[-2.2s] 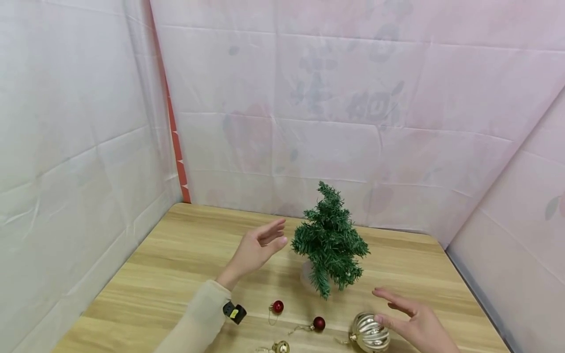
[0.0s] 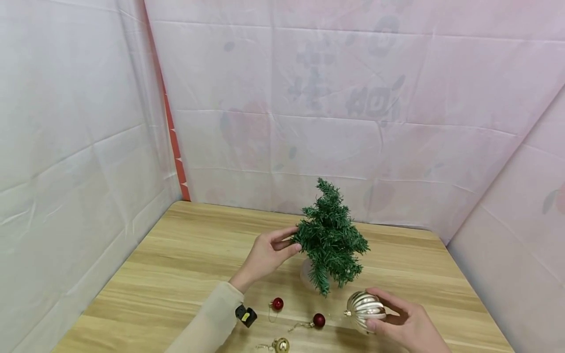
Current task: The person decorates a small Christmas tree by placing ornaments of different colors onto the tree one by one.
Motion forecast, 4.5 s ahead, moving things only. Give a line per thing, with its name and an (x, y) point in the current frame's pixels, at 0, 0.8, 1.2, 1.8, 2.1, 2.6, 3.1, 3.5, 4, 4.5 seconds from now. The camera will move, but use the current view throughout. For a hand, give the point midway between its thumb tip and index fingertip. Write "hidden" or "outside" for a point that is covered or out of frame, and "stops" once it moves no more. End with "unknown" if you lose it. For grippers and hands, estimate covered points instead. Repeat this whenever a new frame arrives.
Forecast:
large ribbed pale gold bauble: (365, 311) (360, 295) (359, 284) (353, 275) (351, 270) (347, 269) (345, 277) (343, 284) (338, 286) (313, 284)
left hand: (305, 239) (305, 240) (302, 238) (309, 249) (322, 268) (320, 272) (320, 259) (325, 256) stops
right hand: (376, 309) (372, 290) (371, 281) (366, 273) (365, 269) (362, 268) (357, 273) (358, 273) (352, 279) (340, 274)

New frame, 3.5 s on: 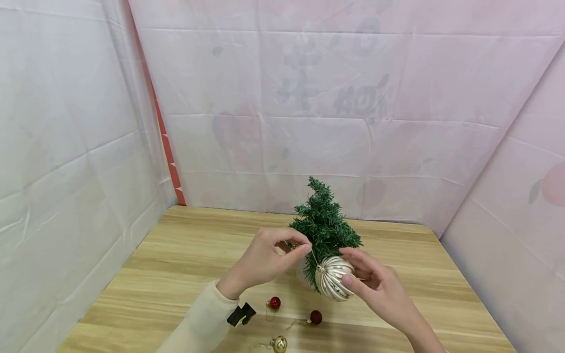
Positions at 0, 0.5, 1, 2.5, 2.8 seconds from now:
large ribbed pale gold bauble: (335, 278) (330, 280) (305, 280) (307, 274) (313, 268)
left hand: (316, 252) (319, 253) (315, 253) (314, 238) (314, 230)
right hand: (350, 267) (345, 274) (332, 269) (320, 243) (322, 235)

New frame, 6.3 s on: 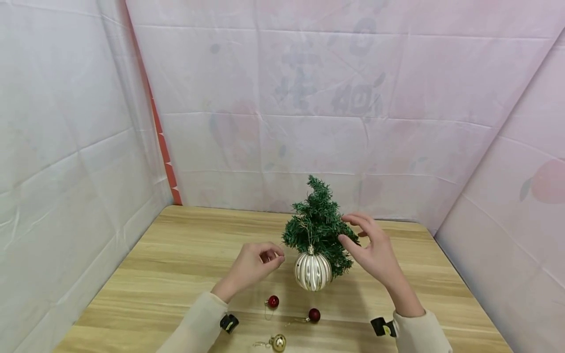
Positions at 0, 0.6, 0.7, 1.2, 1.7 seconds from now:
left hand: (289, 262) (289, 286) (289, 288) (291, 298) (294, 305)

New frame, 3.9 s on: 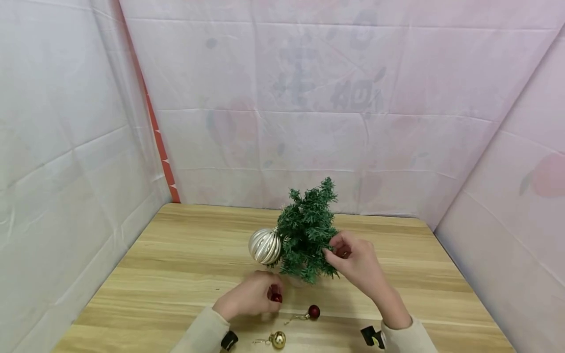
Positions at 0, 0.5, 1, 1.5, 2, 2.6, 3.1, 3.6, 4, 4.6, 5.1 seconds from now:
small shiny red bauble: (275, 295) (300, 308) (304, 266) (303, 249) (304, 245) (300, 247) (305, 258) (331, 268) (325, 266) (314, 264) hidden
left hand: (287, 306) (311, 315) (312, 269) (308, 252) (308, 249) (305, 250) (312, 261) (321, 262) (329, 256) (324, 243) (321, 239)
right hand: (334, 255) (334, 254) (333, 251) (334, 250) (327, 255) (331, 252) (332, 246) (331, 247) (329, 249) (331, 240) (331, 236)

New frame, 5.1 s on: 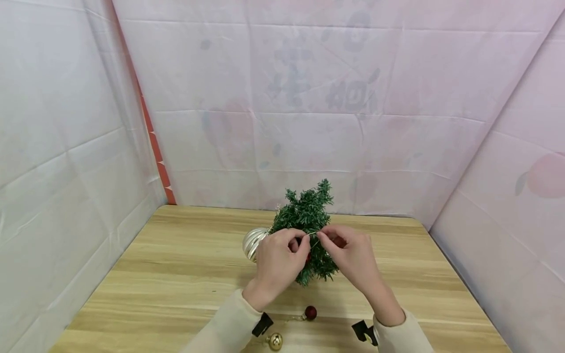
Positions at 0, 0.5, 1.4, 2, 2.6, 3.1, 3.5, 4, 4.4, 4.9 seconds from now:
small green Christmas tree: (303, 231) (303, 231) (303, 231) (303, 231) (305, 235) (307, 235) (311, 236) (314, 236) (318, 235) (323, 234)
large ribbed pale gold bauble: (255, 243) (255, 243) (255, 243) (255, 243) (261, 248) (278, 248) (301, 249) (315, 248) (328, 244) (340, 238)
small gold bauble: (275, 341) (275, 341) (275, 341) (275, 341) (275, 341) (287, 342) (302, 342) (310, 338) (321, 332) (342, 324)
left hand: (314, 241) (316, 247) (292, 267) (287, 300) (286, 337) (294, 345) (304, 346) (315, 341) (323, 335) (339, 325)
right hand: (324, 238) (320, 247) (333, 229) stops

